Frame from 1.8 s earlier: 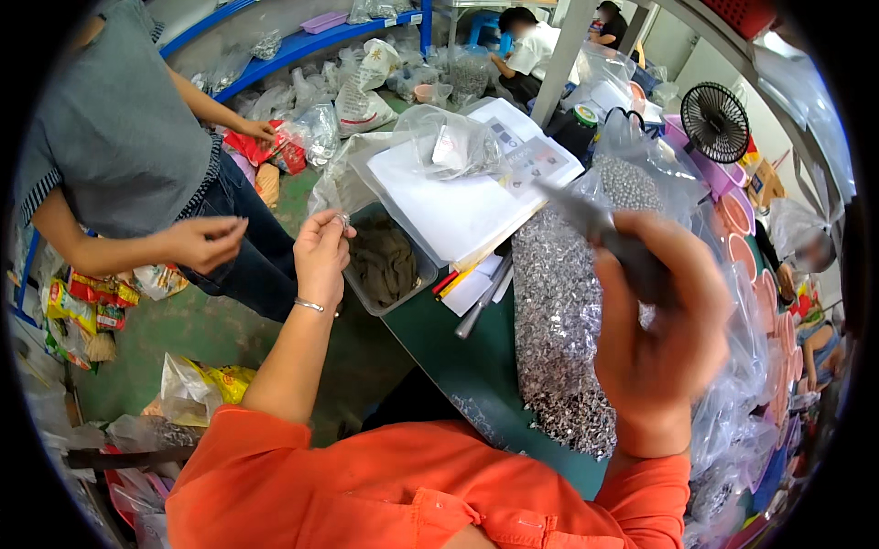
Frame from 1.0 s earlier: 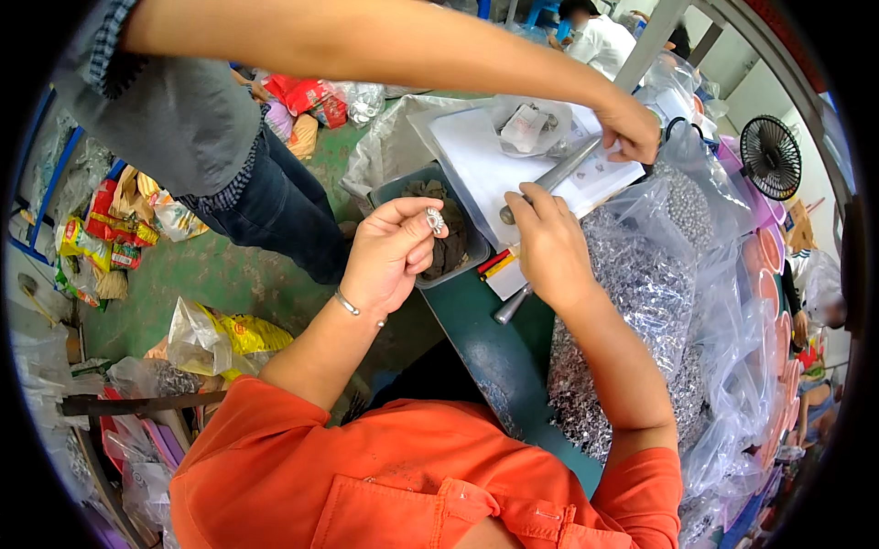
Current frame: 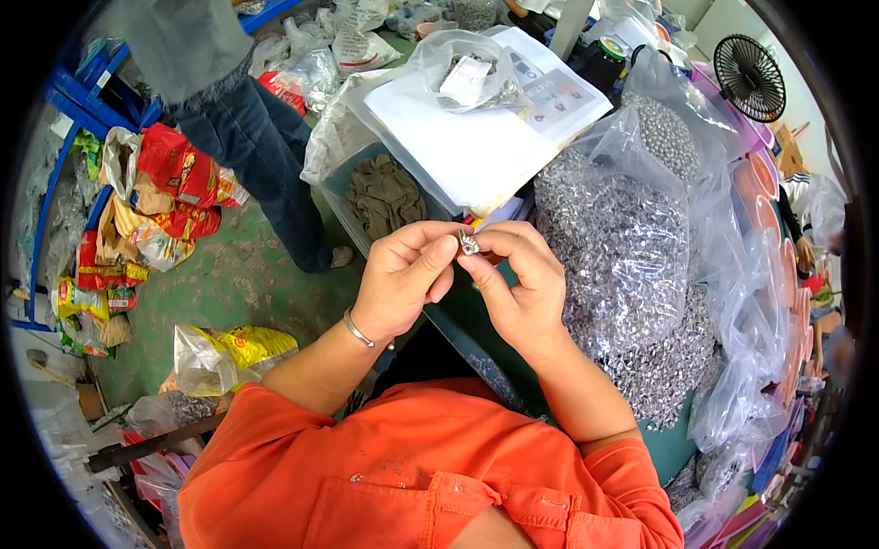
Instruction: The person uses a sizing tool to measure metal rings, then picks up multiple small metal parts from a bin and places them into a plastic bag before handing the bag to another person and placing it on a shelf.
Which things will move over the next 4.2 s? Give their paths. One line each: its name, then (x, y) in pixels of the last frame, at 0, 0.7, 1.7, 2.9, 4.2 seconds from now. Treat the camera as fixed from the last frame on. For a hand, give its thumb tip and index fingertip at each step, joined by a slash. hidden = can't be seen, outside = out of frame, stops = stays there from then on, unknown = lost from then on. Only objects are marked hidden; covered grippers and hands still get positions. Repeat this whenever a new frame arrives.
small clear plastic bag of rings: (463, 74) (463, 74) (463, 74) (480, 68) (464, 74)
ornate silver ring: (468, 243) (488, 267) (479, 273) hidden hidden
left hand: (452, 244)/(465, 229) (480, 283)/(477, 266) (475, 277)/(471, 266) (489, 83)/(485, 82) (457, 67)/(452, 54)
right hand: (469, 258)/(476, 240) (495, 267)/(488, 245) (496, 276)/(490, 268) (568, 300)/(554, 301) (547, 300)/(535, 299)

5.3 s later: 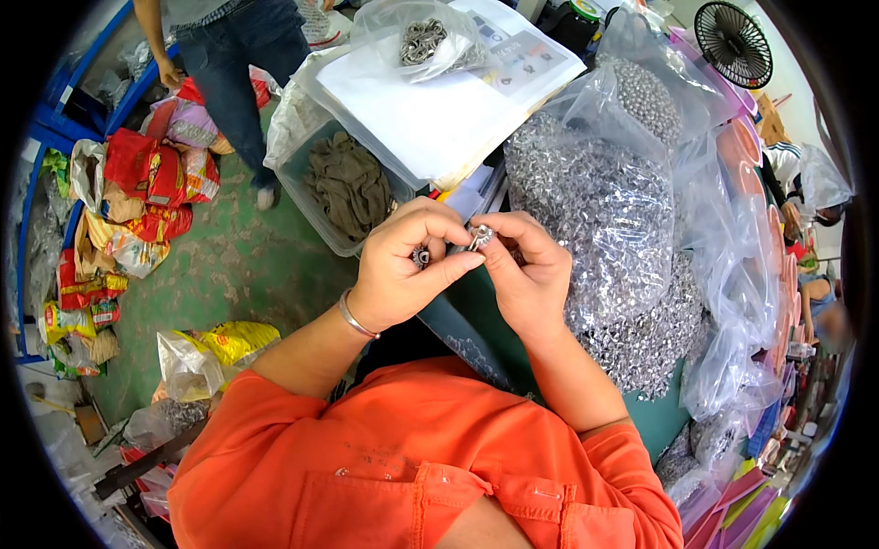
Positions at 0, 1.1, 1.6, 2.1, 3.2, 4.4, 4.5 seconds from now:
few silver rings: (478, 237) (469, 237) (449, 211) (382, 225) (339, 117) (367, 125) (379, 151)
silver ring: hidden hidden (509, 223) (451, 162) hidden (412, 97) (417, 127)
left hand: (471, 257)/(462, 240) (456, 240)/(460, 233) (435, 218)/(437, 222) (383, 215)/(398, 221) (328, 127)/(336, 129) (352, 134)/(356, 129) (375, 147)/(376, 136)
right hand: (480, 239)/(478, 224) (472, 249)/(478, 235) (507, 225)/(510, 192) (456, 179)/(450, 153) (392, 60)/(379, 56) (420, 103)/(426, 82) (422, 136)/(432, 103)

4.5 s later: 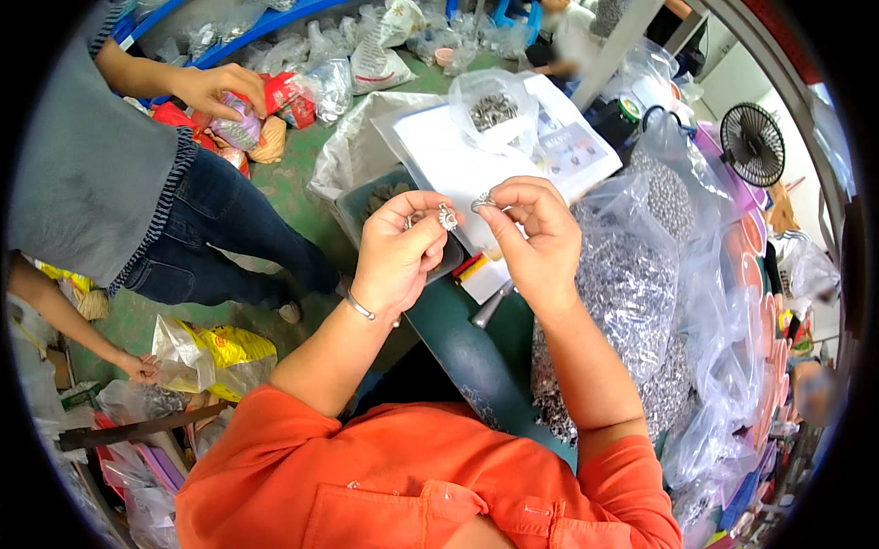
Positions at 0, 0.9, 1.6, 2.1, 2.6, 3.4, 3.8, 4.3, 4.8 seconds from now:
few silver rings: (446, 217) hidden (484, 278) (479, 275) (480, 275) hidden hidden hidden hidden
silver ring: (483, 203) (489, 253) (502, 268) (495, 262) (490, 271) (562, 300) (556, 342) (542, 339) hidden
left hand: (445, 212)/(445, 203) (477, 268)/(484, 260) (480, 270)/(485, 259) (476, 266)/(481, 258) (476, 267)/(480, 258) (498, 147)/(501, 142) (493, 115)/(488, 114) (478, 122)/(479, 118) (479, 161)/(480, 145)
right hand: (485, 212)/(500, 186) (493, 269)/(505, 254) (507, 275)/(527, 251) (497, 277)/(527, 252) (492, 283)/(519, 263) (583, 293)/(572, 279) (557, 309)/(548, 309) (541, 305)/(533, 306) (532, 283)/(531, 274)

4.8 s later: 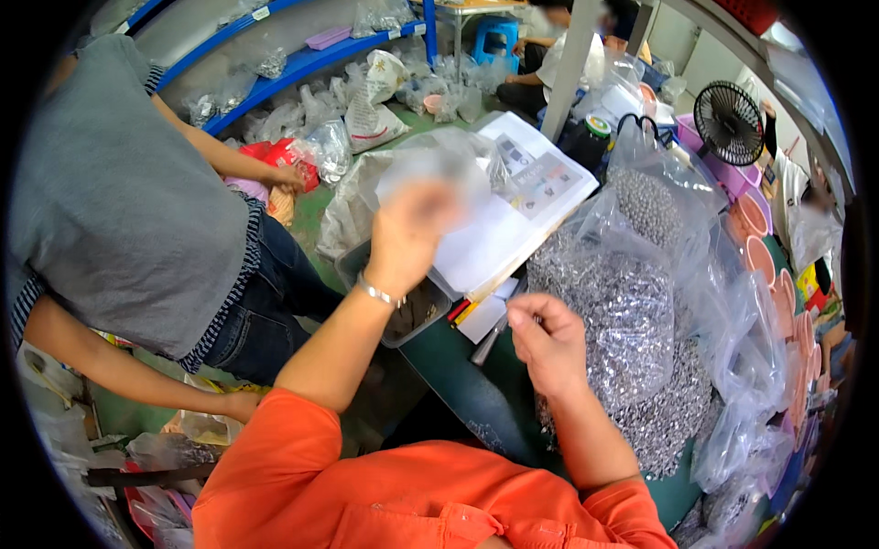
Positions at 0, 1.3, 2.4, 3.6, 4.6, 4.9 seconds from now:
small clear plastic bag of rings: (460, 162) (460, 162) (460, 162) (462, 161) (486, 161) (469, 168)
left hand: (451, 212)/(449, 198) (494, 323)/(492, 307) (484, 312)/(480, 300) (452, 145)/(447, 139) (475, 186)/(463, 184) (464, 192)/(454, 193)
right hand: (513, 316)/(512, 308) (503, 316)/(494, 303) (497, 321)/(498, 308) (525, 322)/(525, 319) (476, 122)/(477, 130) (480, 195)/(482, 177)

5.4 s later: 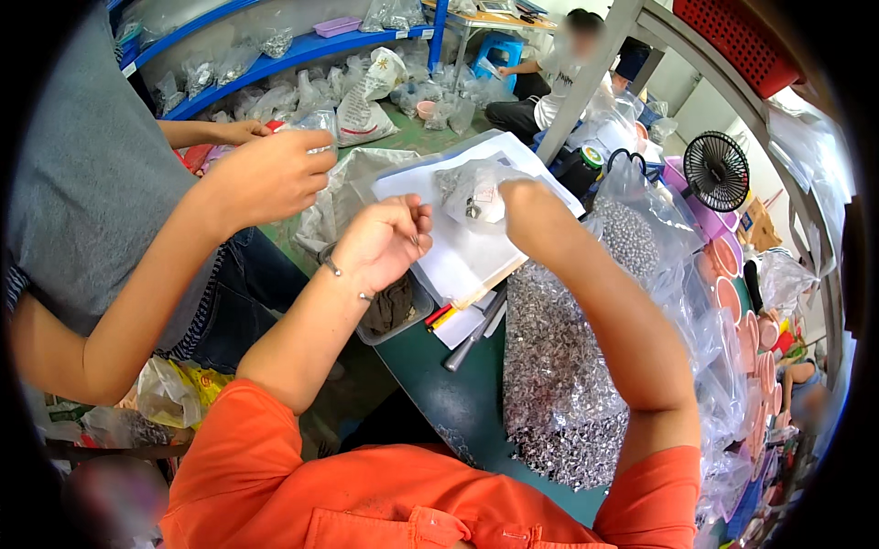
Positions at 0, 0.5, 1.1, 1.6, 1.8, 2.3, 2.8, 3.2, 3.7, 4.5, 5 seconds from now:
handful of silver rings: (415, 240) (416, 246) (407, 258) (419, 274) (424, 281) (438, 298) (439, 306) (435, 311) (437, 318) (438, 326) (427, 318)
silver ring: hidden hidden hidden (491, 280) (490, 291) (483, 297) (486, 304) (488, 310) (491, 313) (490, 314) hidden
left hand: (418, 220)/(418, 202) (415, 245)/(416, 227) (403, 257)/(410, 237) (463, 285)/(476, 284) (469, 295)/(481, 295) (472, 295)/(477, 282) (477, 306)/(481, 290) (475, 314)/(476, 304) (479, 322)/(478, 311) (481, 329)/(477, 318) (438, 286)/(449, 287)
right hand: (513, 209)/(508, 209) (508, 228)/(498, 218) (491, 198)/(485, 193) (487, 293)/(500, 262) (485, 309)/(496, 280) (484, 312)/(489, 300) (489, 316)/(491, 304) (493, 317)/(493, 306) (494, 316)/(490, 305) (491, 316)/(483, 310) (497, 201)/(487, 195)

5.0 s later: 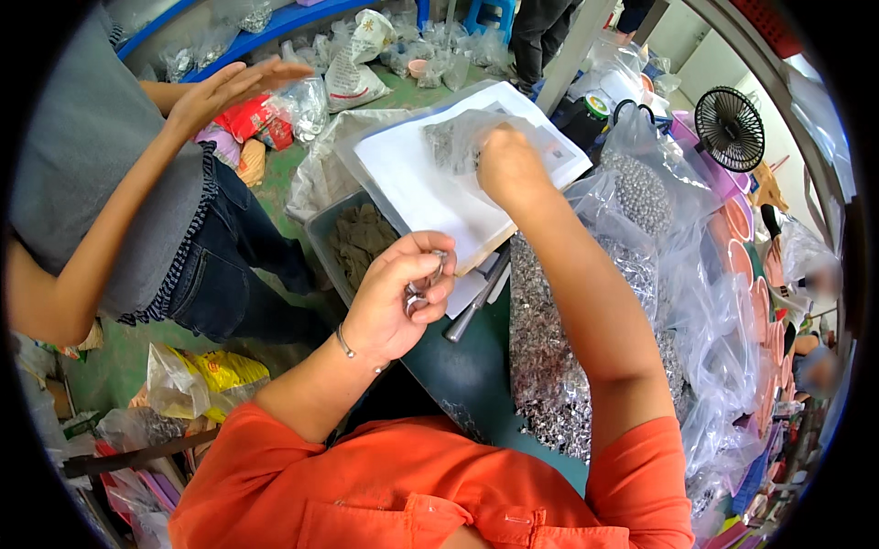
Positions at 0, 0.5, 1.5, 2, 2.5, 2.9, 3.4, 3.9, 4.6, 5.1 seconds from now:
handful of silver rings: (419, 291) (424, 273) (447, 293) (447, 297) (443, 281) (449, 289) (457, 298) (440, 289) (435, 307) (447, 278)
silver ring: hidden (499, 166) (502, 280) (503, 284) (497, 272) (491, 271) (499, 275) hidden hidden hidden
left hand: (429, 254)/(443, 254) (457, 274)/(456, 260) (489, 293)/(485, 283) (491, 295)/(485, 288) (481, 277)/(479, 280) (468, 261)/(474, 279) (476, 269)/(482, 287) (440, 261)/(448, 278) (451, 268)/(452, 288) (478, 271)/(483, 267)
right hand: (494, 154)/(483, 148) (511, 172)/(509, 164) (504, 285)/(507, 270) (502, 284)/(503, 270) (496, 287)/(497, 272) (491, 291)/(500, 264) (504, 291)/(503, 268) (526, 196)/(521, 182) (492, 162)/(487, 150) (494, 278)/(516, 240)

